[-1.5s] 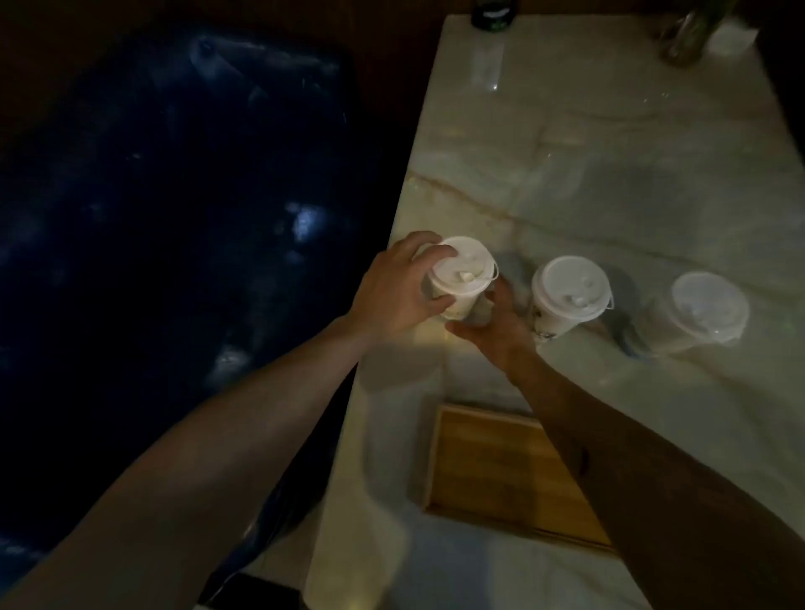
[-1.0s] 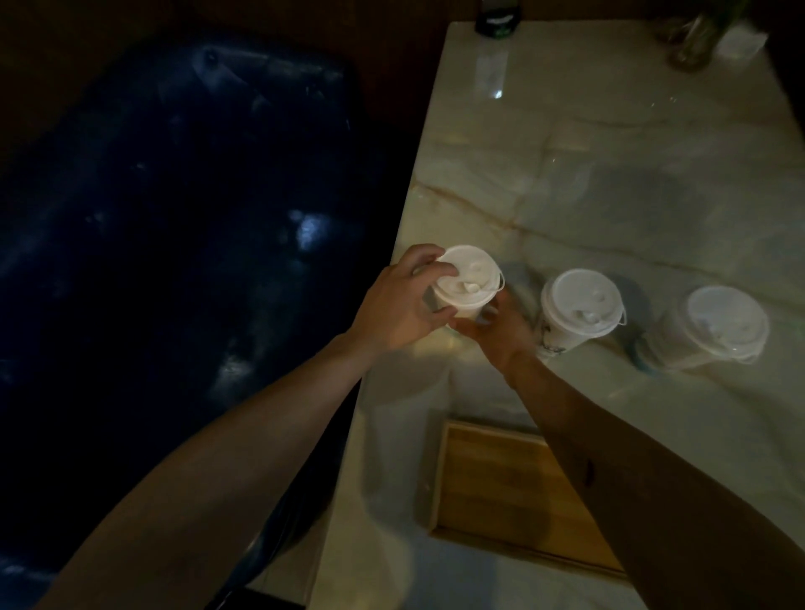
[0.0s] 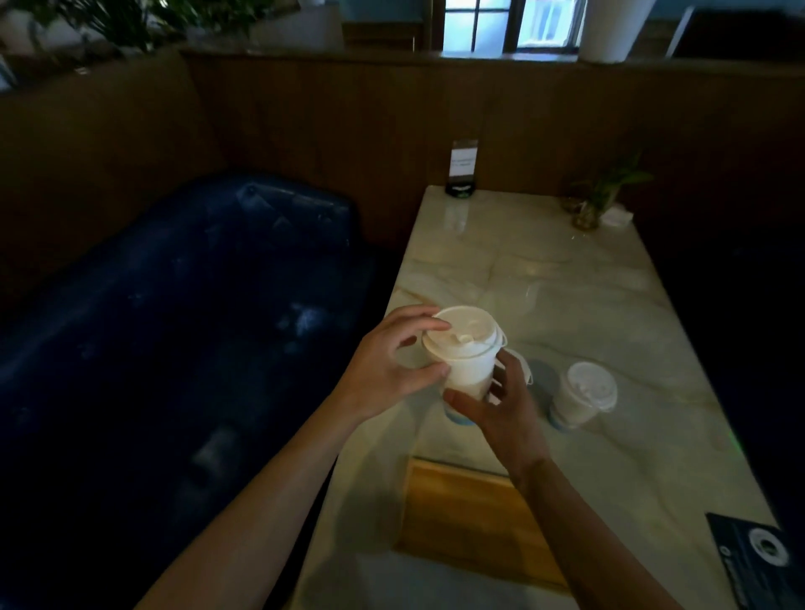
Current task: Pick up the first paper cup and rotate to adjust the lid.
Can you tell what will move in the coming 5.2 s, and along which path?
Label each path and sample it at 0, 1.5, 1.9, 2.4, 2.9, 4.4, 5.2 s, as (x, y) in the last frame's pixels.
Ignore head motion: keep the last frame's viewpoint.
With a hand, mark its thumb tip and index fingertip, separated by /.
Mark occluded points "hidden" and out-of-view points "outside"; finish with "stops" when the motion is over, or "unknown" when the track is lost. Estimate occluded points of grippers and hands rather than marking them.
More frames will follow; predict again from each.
white lidded paper cup with printed drawings: (465, 365) (594, 525) (595, 515) (595, 498) (588, 496) (589, 488) (573, 484)
left hand: (449, 372)/(449, 329) (571, 491)/(564, 472) (587, 472)/(579, 457) (577, 448)/(568, 434) (562, 441)/(557, 426) (583, 443)/(571, 427) (562, 433)/(549, 419)
right hand: (449, 402)/(483, 350) (527, 521)/(615, 460) (535, 505)/(613, 444) (538, 488)/(611, 420) (540, 493)/(587, 416) (562, 477)/(590, 411) (554, 490)/(566, 418)

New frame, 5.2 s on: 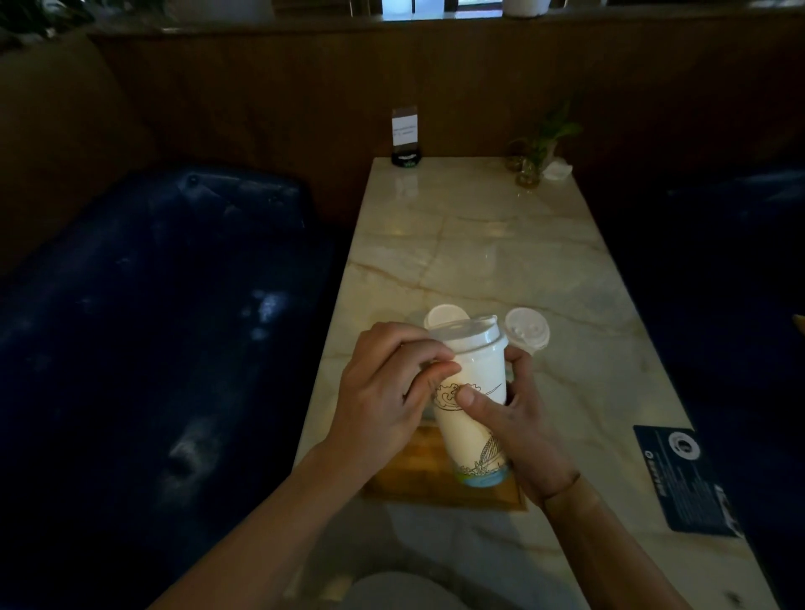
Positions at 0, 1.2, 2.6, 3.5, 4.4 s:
left hand: (452, 357)/(445, 349) (460, 363)/(453, 353) (454, 361)/(446, 349) (471, 362)/(467, 351) (455, 358)/(450, 345)
right hand: (452, 407)/(475, 350) (460, 408)/(464, 367) (455, 404)/(468, 355) (436, 391)/(480, 335) (442, 408)/(480, 335)

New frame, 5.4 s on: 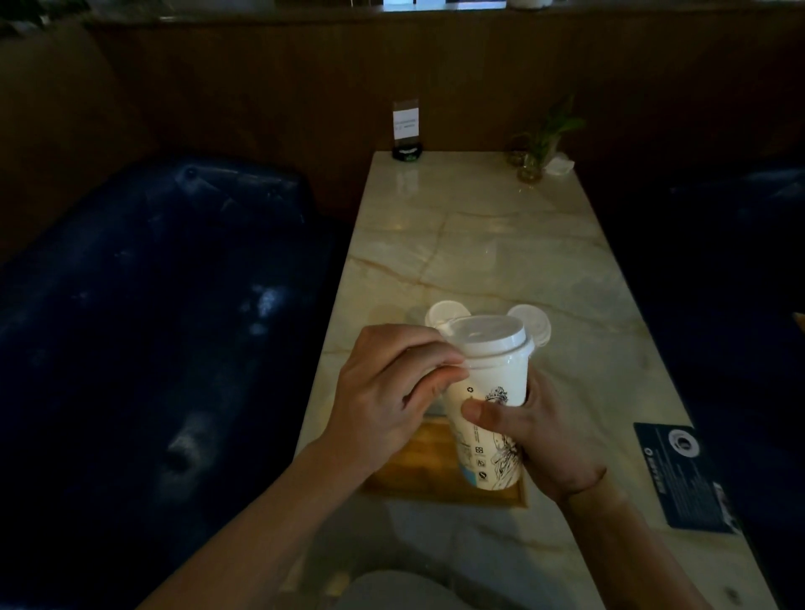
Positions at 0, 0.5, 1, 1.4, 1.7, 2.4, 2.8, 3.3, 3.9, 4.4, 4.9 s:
white lidded paper cup with printed drawings: (487, 400) (473, 392) (481, 393) (474, 400) (469, 396) (474, 387) (479, 396) (472, 385) (479, 395) (473, 393) (484, 394)
left hand: (461, 362)/(455, 346) (467, 361)/(458, 352) (460, 358)/(456, 346) (449, 364)/(455, 343) (442, 359)/(438, 342) (461, 352)/(455, 342) (461, 355)/(453, 341) (452, 352)/(448, 338) (452, 358)/(443, 343) (438, 345)/(433, 342) (474, 346)/(472, 331)
right hand: (460, 414)/(460, 355) (431, 402)/(475, 339) (443, 398)/(470, 344) (443, 401)/(457, 352) (440, 406)/(463, 344) (428, 394)/(480, 334) (447, 404)/(469, 343) (437, 400)/(467, 334) (454, 402)/(461, 346) (437, 407)/(478, 330) (447, 405)/(493, 320)

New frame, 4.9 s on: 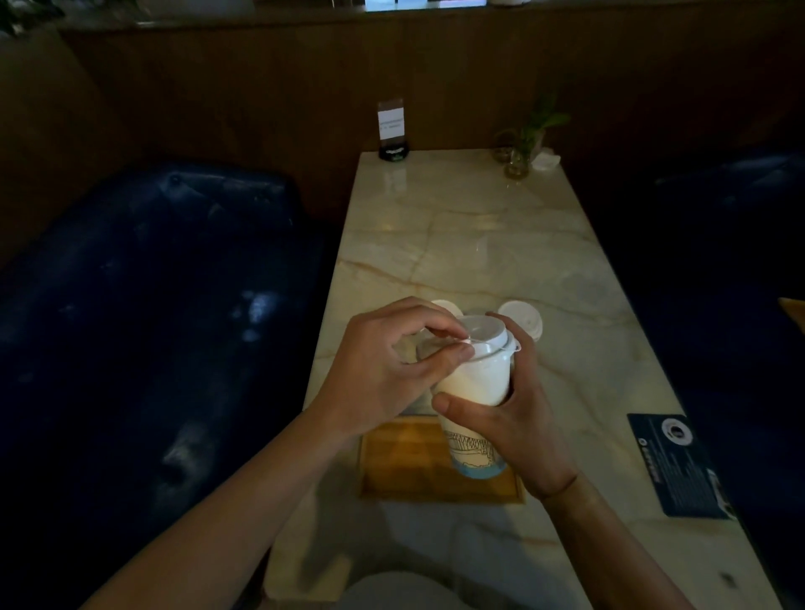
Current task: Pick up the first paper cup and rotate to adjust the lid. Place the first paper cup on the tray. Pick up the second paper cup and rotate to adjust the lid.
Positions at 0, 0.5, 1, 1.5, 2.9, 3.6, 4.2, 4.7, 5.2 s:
white lidded paper cup with printed drawings: (475, 395) (476, 400) (469, 392) (462, 390) (396, 424) (381, 439) stops
left hand: (463, 347)/(461, 333) (459, 350)/(457, 343) (457, 339)/(455, 335) (443, 329)/(443, 331) (377, 450)/(366, 400) (370, 462)/(356, 421) (368, 470)/(356, 430) (332, 420)/(338, 401) (426, 345)/(427, 306)
right hand: (438, 407)/(482, 320) (440, 408)/(480, 320) (435, 399)/(473, 319) (427, 396)/(465, 314) (399, 467)/(414, 401) (378, 471)/(399, 418) (386, 480)/(402, 420) (462, 458)/(469, 431) (450, 383)/(474, 350)

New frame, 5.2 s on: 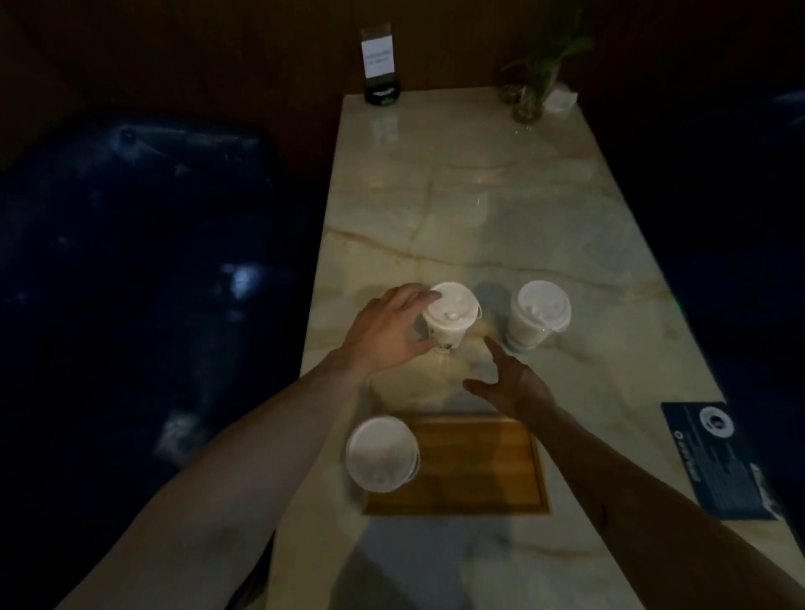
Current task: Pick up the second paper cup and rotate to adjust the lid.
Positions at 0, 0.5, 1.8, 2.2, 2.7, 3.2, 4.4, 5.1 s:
white lidded paper cup with printed drawings: (449, 316) (454, 310) (418, 392) (402, 506) (473, 588) (548, 608) (526, 511) (554, 497)
left hand: (435, 341)/(435, 292) (451, 332)/(453, 303) (406, 352)/(397, 293) (370, 436)/(371, 399) (437, 513)/(434, 466) (519, 517)/(514, 477) (485, 439)/(478, 414) (521, 451)/(504, 419)
right hand: (463, 381)/(488, 338) (446, 348)/(458, 306) (396, 409)/(437, 331) (364, 502)/(427, 411) (442, 566)/(495, 472) (522, 556)/(522, 477) (509, 479)/(504, 394) (505, 483)/(506, 386)

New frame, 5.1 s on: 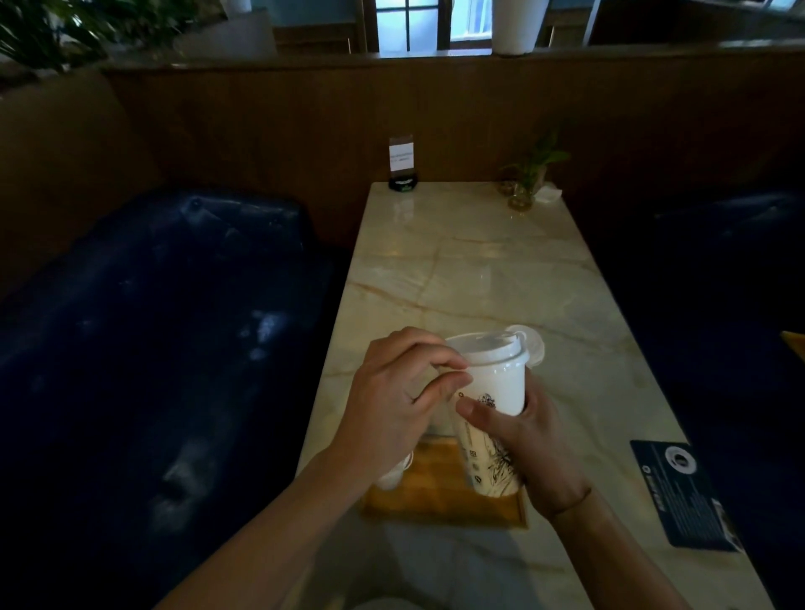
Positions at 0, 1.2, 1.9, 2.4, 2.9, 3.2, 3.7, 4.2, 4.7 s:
white lidded paper cup with printed drawings: (489, 413) (483, 396) (488, 421) (475, 397) (490, 396) (492, 407) (487, 408) (492, 398) (488, 412)
right hand: (461, 408)/(470, 364) (447, 402)/(488, 351) (469, 428)/(468, 378) (451, 417)/(476, 356) (450, 401)/(499, 350) (458, 422)/(479, 361) (480, 425)/(487, 353) (453, 405)/(491, 351) (464, 418)/(468, 368)

